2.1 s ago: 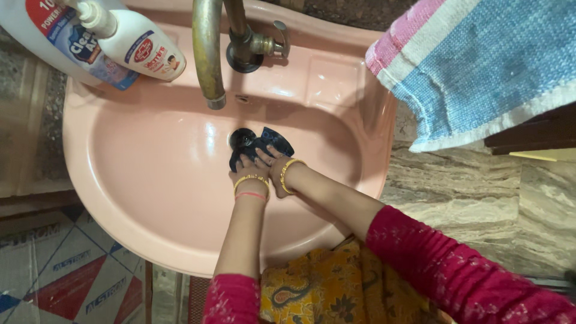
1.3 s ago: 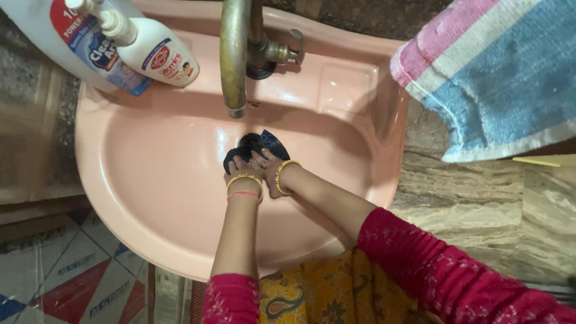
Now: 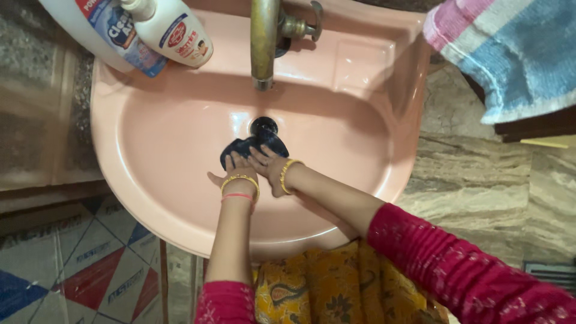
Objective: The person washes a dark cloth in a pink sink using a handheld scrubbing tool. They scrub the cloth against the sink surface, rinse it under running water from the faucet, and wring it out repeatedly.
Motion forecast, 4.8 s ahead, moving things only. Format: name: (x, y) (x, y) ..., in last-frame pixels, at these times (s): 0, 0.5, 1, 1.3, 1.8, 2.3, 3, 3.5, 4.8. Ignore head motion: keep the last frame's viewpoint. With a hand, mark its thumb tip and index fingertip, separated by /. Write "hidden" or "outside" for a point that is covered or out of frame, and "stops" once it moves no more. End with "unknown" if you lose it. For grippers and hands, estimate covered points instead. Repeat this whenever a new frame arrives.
dark blue cloth: (254, 149) (240, 167) (234, 176) (235, 149) (234, 160) (226, 157) (222, 131) (190, 132) (223, 199)
left hand: (249, 207)/(244, 159) (231, 221)/(233, 179) (223, 215)/(222, 197) (224, 169)/(215, 149) (229, 181)/(223, 168) (226, 179)/(216, 164) (209, 189)/(210, 140) (185, 150)/(174, 130) (205, 227)/(214, 218)
right hand: (277, 190)/(250, 160) (263, 212)/(233, 186) (258, 216)/(226, 194) (258, 198)/(227, 167) (252, 202)/(224, 175) (247, 195)/(217, 172) (245, 171)/(222, 141) (186, 179)/(173, 155) (256, 226)/(227, 221)

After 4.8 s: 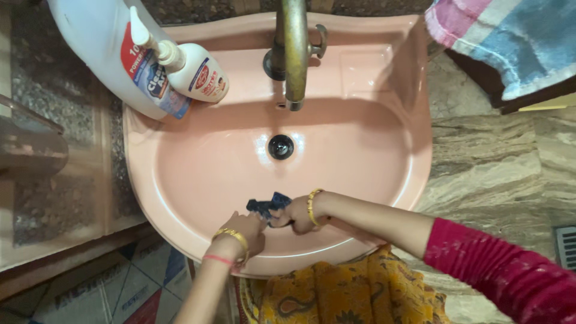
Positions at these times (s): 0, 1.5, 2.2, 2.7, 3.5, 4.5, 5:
dark blue cloth: (268, 207) (324, 228) (361, 195) (371, 174) (322, 134) (322, 131) (300, 130)
left hand: (258, 236)/(263, 227) (303, 246)/(326, 242) (340, 224)/(366, 214) (351, 216)/(369, 205) (315, 168)/(312, 151) (318, 171)/(320, 142) (302, 165)/(303, 137)
right hand: (304, 228)/(274, 228) (350, 233)/(339, 240) (374, 216)/(380, 212) (371, 204)/(381, 195) (342, 167)/(327, 139) (337, 159)/(327, 133) (321, 155)/(305, 129)

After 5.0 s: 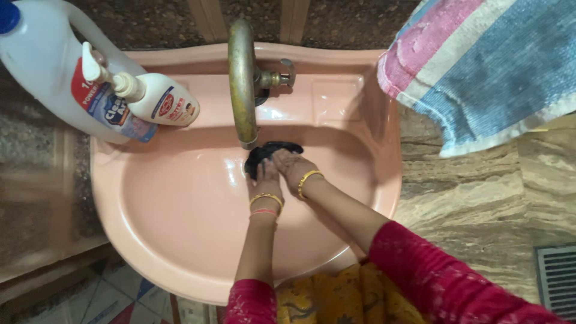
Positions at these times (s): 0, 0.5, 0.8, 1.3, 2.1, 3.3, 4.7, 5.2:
dark blue cloth: (270, 153) (277, 154) (291, 159) (283, 154) (275, 161) (273, 194) (263, 171) (264, 171)
left hand: (274, 188)/(274, 159) (291, 181)/(287, 158) (291, 203)/(292, 173) (280, 187)/(277, 165) (273, 195)/(270, 171) (264, 243)/(269, 221) (263, 218)/(260, 177) (269, 213)/(259, 177)
right hand: (292, 178)/(276, 152) (301, 188)/(282, 157) (305, 194)/(292, 166) (301, 194)/(281, 163) (297, 202)/(269, 172) (303, 231)/(274, 206) (290, 210)/(265, 181) (286, 206)/(264, 181)

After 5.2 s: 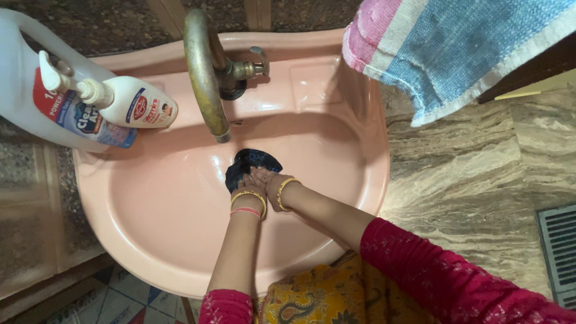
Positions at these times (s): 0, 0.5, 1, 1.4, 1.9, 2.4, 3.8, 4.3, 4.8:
dark blue cloth: (251, 165) (251, 165) (251, 165) (250, 164) (251, 163) (250, 163) (248, 160) (246, 154) (267, 206)
left hand: (259, 207)/(247, 172) (255, 208)/(251, 178) (257, 205)/(251, 175) (258, 205)/(252, 178) (258, 202)/(250, 175) (258, 203)/(250, 177) (247, 203)/(245, 170) (245, 194)/(249, 164) (255, 207)/(258, 206)
right hand: (276, 198)/(252, 175) (278, 201)/(252, 175) (278, 199)/(250, 174) (280, 200)/(250, 174) (280, 199)/(251, 174) (279, 199)/(250, 174) (273, 193)/(248, 166) (269, 185)/(251, 157) (278, 205)/(281, 199)

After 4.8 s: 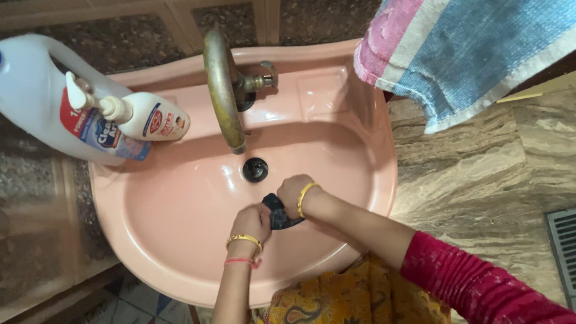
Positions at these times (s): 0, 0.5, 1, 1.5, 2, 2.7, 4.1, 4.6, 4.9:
dark blue cloth: (279, 212) (257, 169) (252, 174) (268, 161) (270, 148) (266, 192) (232, 209) (247, 209) (284, 261)
left hand: (268, 213)/(270, 213) (261, 176)/(263, 181) (256, 189)/(254, 187) (275, 165)/(276, 168) (257, 157)/(251, 166) (264, 207)/(262, 209) (232, 223)/(231, 218) (247, 215)/(243, 209) (272, 250)/(272, 256)
right hand: (289, 211)/(292, 205) (272, 187)/(272, 180) (267, 198)/(264, 188) (289, 185)/(285, 164) (269, 164)/(266, 149) (273, 215)/(271, 202) (231, 234)/(235, 218) (248, 231)/(246, 229) (289, 257)/(297, 252)

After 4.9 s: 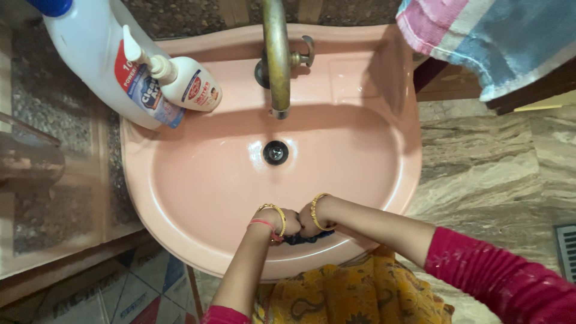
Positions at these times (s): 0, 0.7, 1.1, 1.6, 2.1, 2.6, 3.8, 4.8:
dark blue cloth: (301, 238) (318, 226) (306, 174) (320, 179) (320, 139) (281, 160) (305, 143) (320, 114)
left hand: (292, 225)/(290, 233) (317, 218)/(311, 222) (303, 187)/(298, 191) (323, 201)/(318, 207) (319, 161)/(317, 156) (288, 179)/(283, 177) (288, 146)/(286, 138) (307, 104)/(308, 94)
right hand: (307, 234)/(314, 231) (332, 221)/(333, 216) (316, 198)/(315, 187) (332, 204)/(328, 193) (323, 147)/(326, 134) (287, 166)/(285, 162) (324, 136)/(323, 135) (332, 119)/(329, 121)

